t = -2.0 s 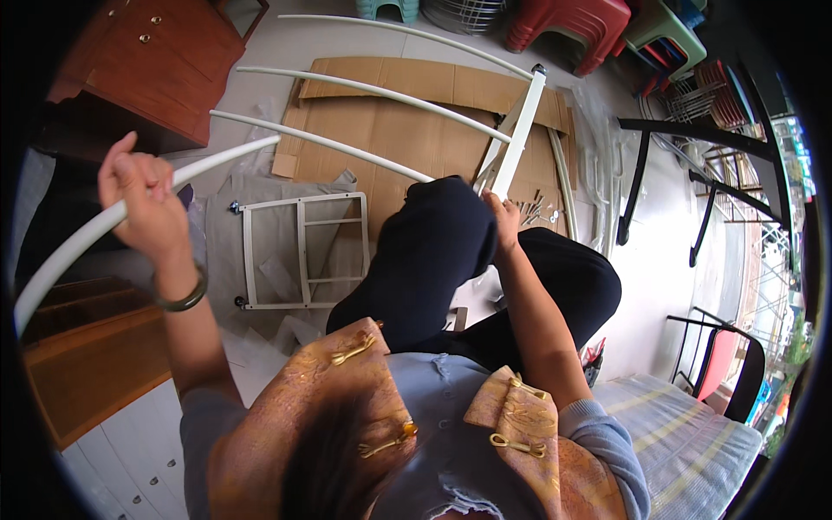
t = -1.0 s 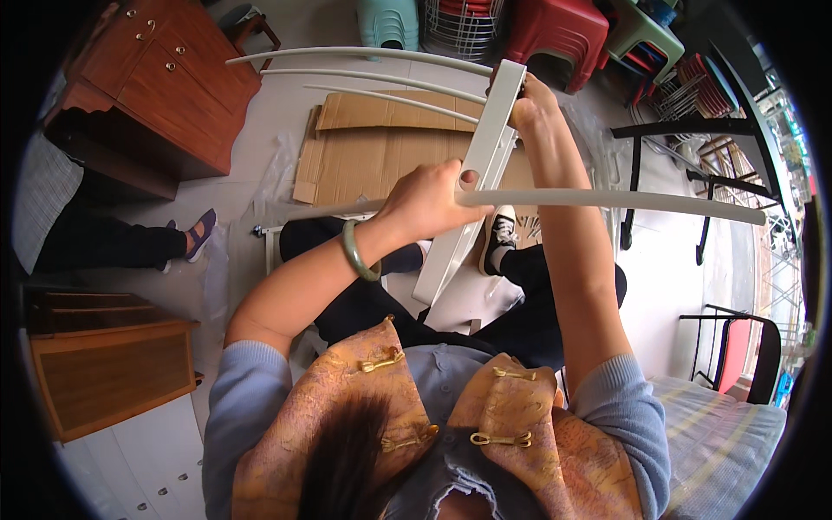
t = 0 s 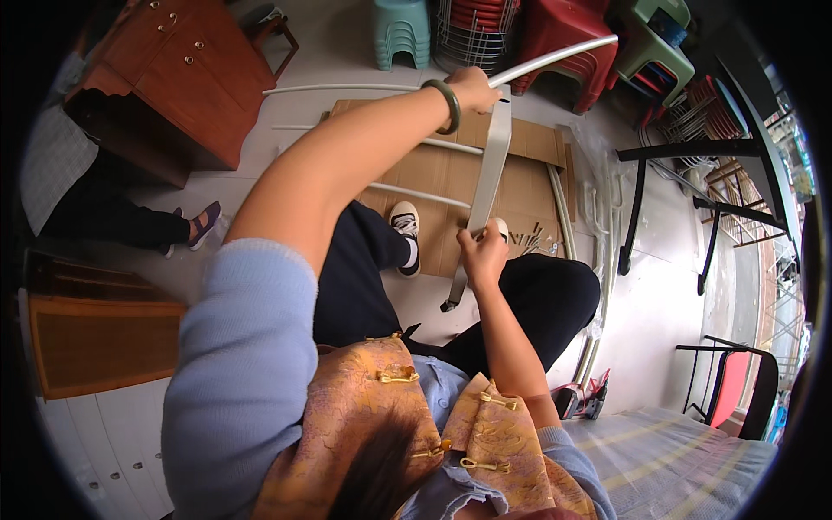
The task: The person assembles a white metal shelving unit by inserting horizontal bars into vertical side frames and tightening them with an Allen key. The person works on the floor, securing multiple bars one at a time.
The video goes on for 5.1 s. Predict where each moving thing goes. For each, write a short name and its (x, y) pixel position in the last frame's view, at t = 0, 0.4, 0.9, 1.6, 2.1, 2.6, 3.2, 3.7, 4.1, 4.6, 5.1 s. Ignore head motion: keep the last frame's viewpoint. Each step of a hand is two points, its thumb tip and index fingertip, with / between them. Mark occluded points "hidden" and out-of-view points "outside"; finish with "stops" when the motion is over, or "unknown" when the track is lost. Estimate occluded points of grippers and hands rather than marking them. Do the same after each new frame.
white metal side frame with casters: (486, 188) (502, 168) (511, 167) (501, 203) (497, 194) (497, 194) (497, 194) (497, 194) (515, 193) (523, 188) (524, 180)
white metal bar: (491, 82) (336, 74) (320, 50) (365, 93) (366, 93) (384, 100) (395, 96) (419, 103) (418, 106) (433, 102) (438, 98)
metal Allen key: hidden hidden hidden hidden hidden (552, 236) (552, 241) (559, 152) (561, 149) (572, 153) (569, 153)
silver screw: hidden hidden hidden hidden hidden (518, 272) (538, 206) (554, 136) stops
left hand: (499, 94)/(481, 97) (378, 33)/(374, 39) (307, 31)/(315, 38) (329, 85)/(342, 83) (345, 83)/(355, 88) (354, 82)/(365, 84) (362, 75)/(372, 76) (387, 86)/(395, 90) (387, 88)/(395, 90) (396, 81)/(405, 83) (397, 71)/(405, 74)
right hand: (465, 231)/(479, 228) (497, 154)/(511, 151) (512, 138)/(528, 144) (513, 168)/(531, 178) (580, 166)/(574, 171) (511, 269)/(507, 274) (542, 237)/(538, 243) (559, 150)/(560, 138) (555, 137)/(557, 131) stops

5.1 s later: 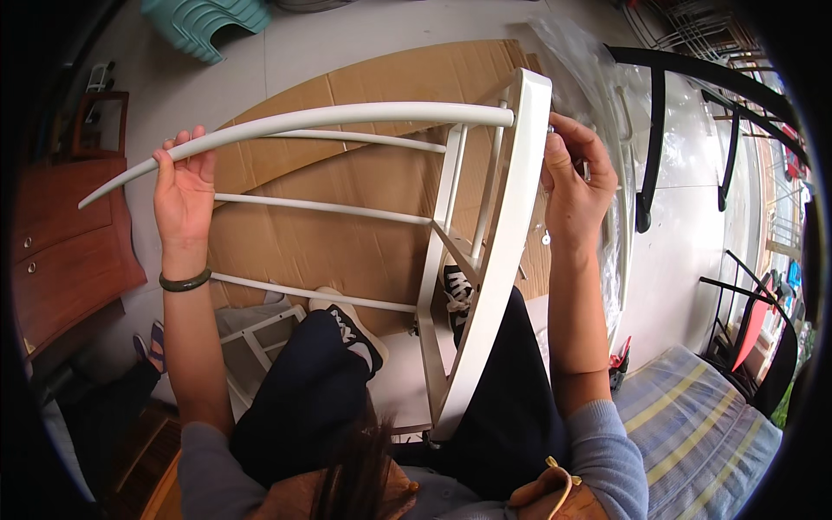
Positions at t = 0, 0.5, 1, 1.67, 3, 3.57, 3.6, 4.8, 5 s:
white metal bar: (260, 127) (270, 95) (272, 93) (277, 91) (265, 98) (264, 98) (265, 98) (270, 97) (272, 97)
metal Allen key: (585, 170) (573, 162) (589, 163) hidden (552, 129) (555, 165) (553, 165) (547, 145) (563, 157)
left hand: (158, 155)/(172, 147) (153, 115)/(165, 108) (152, 112)/(165, 105) (159, 110)/(172, 103) stops
right hand: (551, 136)/(552, 121) (556, 132)/(545, 138) (558, 130)/(548, 126) (557, 116)/(542, 137) (556, 137)/(559, 127) (567, 139)/(556, 130) (569, 139)/(557, 129) (547, 164)/(524, 146) (551, 203)/(564, 161)

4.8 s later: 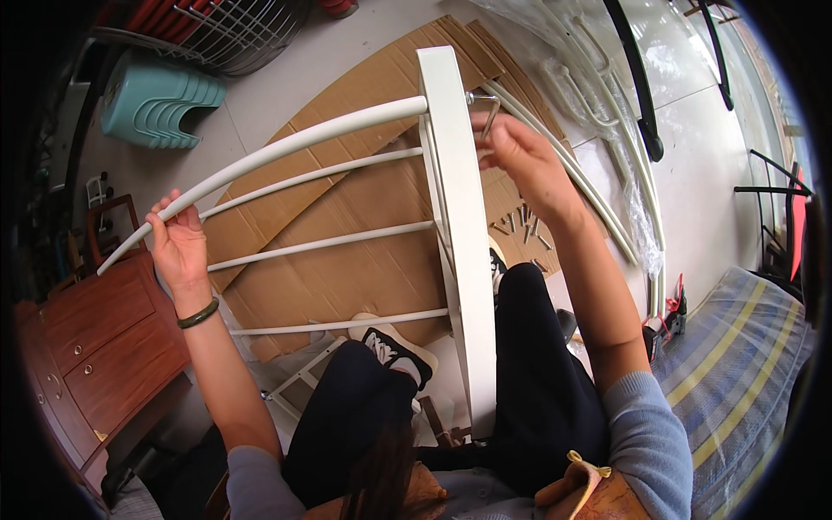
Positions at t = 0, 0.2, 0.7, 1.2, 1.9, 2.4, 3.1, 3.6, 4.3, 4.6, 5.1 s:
white metal bar: (237, 170) (238, 169) (242, 166) (237, 170) (242, 167) (240, 165) (244, 160) (241, 164) (245, 154) stops
metal Allen key: (493, 112) (504, 119) (491, 83) (503, 123) (484, 94) (495, 120) (489, 93) (501, 125) (487, 93) (482, 95) (488, 100)
left hand: (151, 220)/(160, 206) (152, 219)/(161, 206) (152, 218)/(162, 205) (153, 219)/(162, 207) (152, 210)/(160, 211) (138, 193)/(153, 220) (139, 185)/(152, 216) (134, 192)/(149, 222) (138, 183)/(153, 211) (146, 176)/(154, 206) (151, 174)/(161, 204)
right hand: (496, 132)/(471, 122) (507, 173)/(508, 123) (479, 39)/(467, 41) (498, 186)/(504, 159) (487, 69)/(464, 73) (495, 165)/(491, 128) (472, 51)/(471, 50) (503, 182)/(501, 134) (459, 50)/(467, 65) (492, 75)/(470, 58) (491, 98)/(490, 92)

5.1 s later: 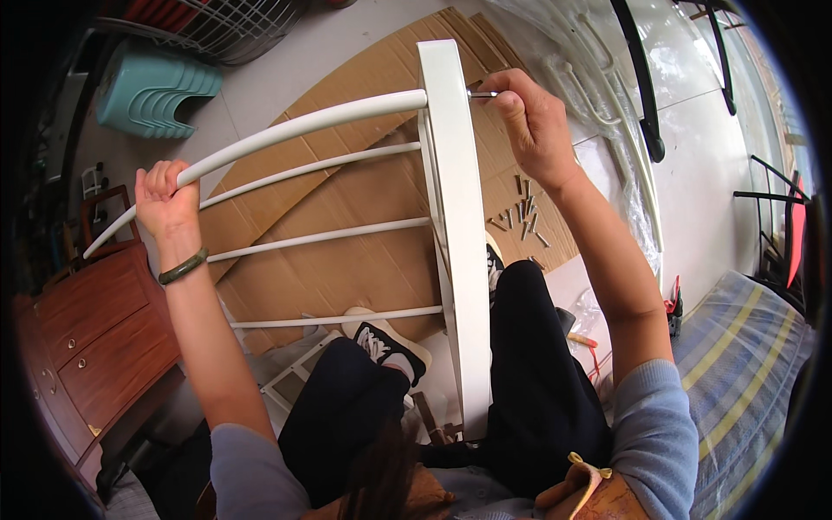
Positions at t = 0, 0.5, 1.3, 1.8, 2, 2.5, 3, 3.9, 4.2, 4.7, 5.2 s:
white metal side frame with casters: (462, 231) (462, 231) (462, 231) (471, 240) (460, 239) (463, 273) stops
white metal bar: (237, 149) (238, 148) (245, 137) (240, 131) (237, 132) (169, 186) stops
white metal bar: (594, 199) (594, 199) (594, 199) (594, 199) (594, 199) (594, 199) (594, 199) (594, 199) (594, 199) (594, 199) (591, 178)
white metal bar: (591, 207) (591, 207) (591, 207) (591, 207) (591, 207) (591, 207) (591, 207) (591, 207) (591, 207) (591, 207) (583, 183)
metal Allen key: (489, 95) (498, 130) (518, 120) (507, 124) (503, 130) (553, 186) stops
silver screw: hidden hidden hidden hidden hidden (538, 235) (539, 258) (526, 464) (633, 508) (615, 342) hidden
left hand: (141, 167)/(151, 197) (145, 163)/(153, 195) (141, 167)/(151, 198) (141, 171)/(146, 190) (142, 173)/(149, 189) (218, 244)/(244, 238) (345, 414)/(352, 418) (441, 418)/(436, 416) (430, 421)/(430, 415) (264, 464)/(267, 447) (255, 470)/(266, 456)
right hand: (494, 93)/(492, 87) (506, 97)/(488, 102) (496, 87)/(480, 112) (509, 94)/(512, 118) (512, 97)/(514, 119) (544, 241)/(553, 235) (568, 252)/(570, 253) (512, 470)/(536, 436) (612, 510)/(626, 483) (614, 349)/(620, 330) (601, 212)/(605, 208)

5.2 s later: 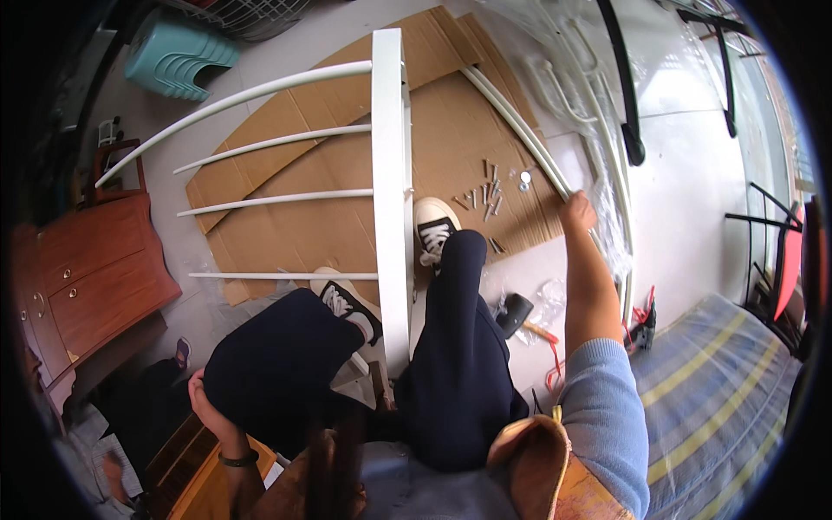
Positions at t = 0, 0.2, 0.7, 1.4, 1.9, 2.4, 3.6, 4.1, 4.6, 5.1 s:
white metal bar: (542, 153) (532, 151) (546, 206) (85, 274) (177, 252) (207, 210) (212, 202) (215, 195) stops
white metal bar: (536, 159) (526, 157) (527, 225) (130, 314) (172, 280) (219, 230) (221, 218) (225, 211) stops
silver screw: hidden hidden hidden hidden (405, 368) (422, 172) (401, 193) (401, 193) (398, 198) (404, 187)
left hand: (196, 381)/(208, 371) (195, 375)/(210, 366) (234, 393)/(229, 384) outside/(208, 511) (114, 309)/(123, 304) (183, 229)/(188, 226) (190, 218)/(197, 215) (196, 211)/(203, 207) (199, 207)/(204, 205) (200, 202)/(204, 203)
right hand: (570, 202)/(576, 200) (566, 210)/(568, 210) (550, 338)/(559, 337) (351, 489)/(364, 483) (451, 286)/(437, 278) (450, 170)/(440, 160) (419, 178)/(420, 185) (421, 175)/(416, 180) (421, 183)/(414, 184) (417, 166)/(423, 195)

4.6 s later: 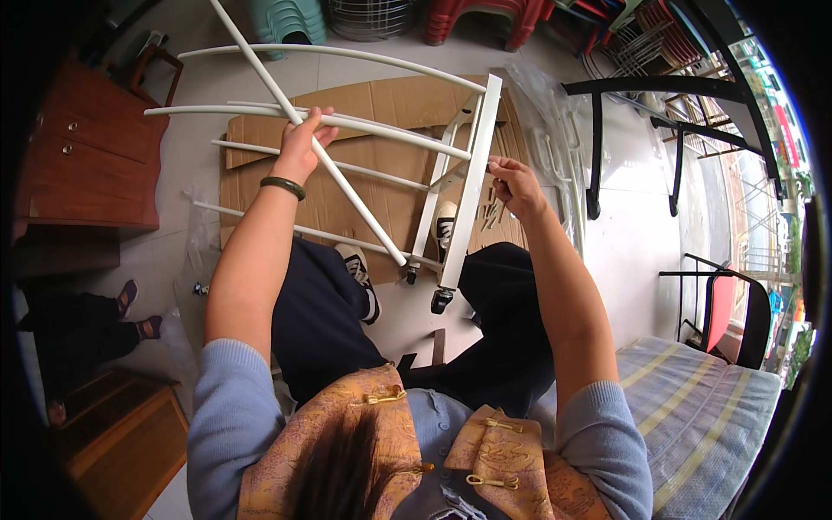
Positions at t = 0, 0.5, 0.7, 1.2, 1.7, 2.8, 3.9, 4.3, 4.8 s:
white metal bar: (309, 116) (309, 115) (311, 116) (313, 115) (313, 115) (313, 119) (326, 137) (334, 147) (333, 147)
white metal bar: (308, 134) (308, 133) (310, 134) (314, 134) (311, 133) (306, 134) (299, 160) stops
small metal hex wrench: hidden hidden hidden hidden hidden hidden (475, 204) (481, 194) (494, 175)
left hand: (318, 109)/(317, 112) (319, 107)/(317, 111) (320, 109)/(317, 112) (322, 109)/(322, 111) (322, 109)/(318, 110) (317, 111)/(320, 112) (303, 125)/(308, 126) (301, 120)/(309, 123) (299, 119)/(307, 120)
right hand: (494, 164)/(489, 164) (491, 156)/(486, 175) (493, 154)/(489, 177) (493, 154)/(487, 171) (493, 152)/(485, 171) (489, 160)/(489, 174) (484, 213)/(481, 209) (483, 197)/(484, 193) (496, 177)/(501, 171)

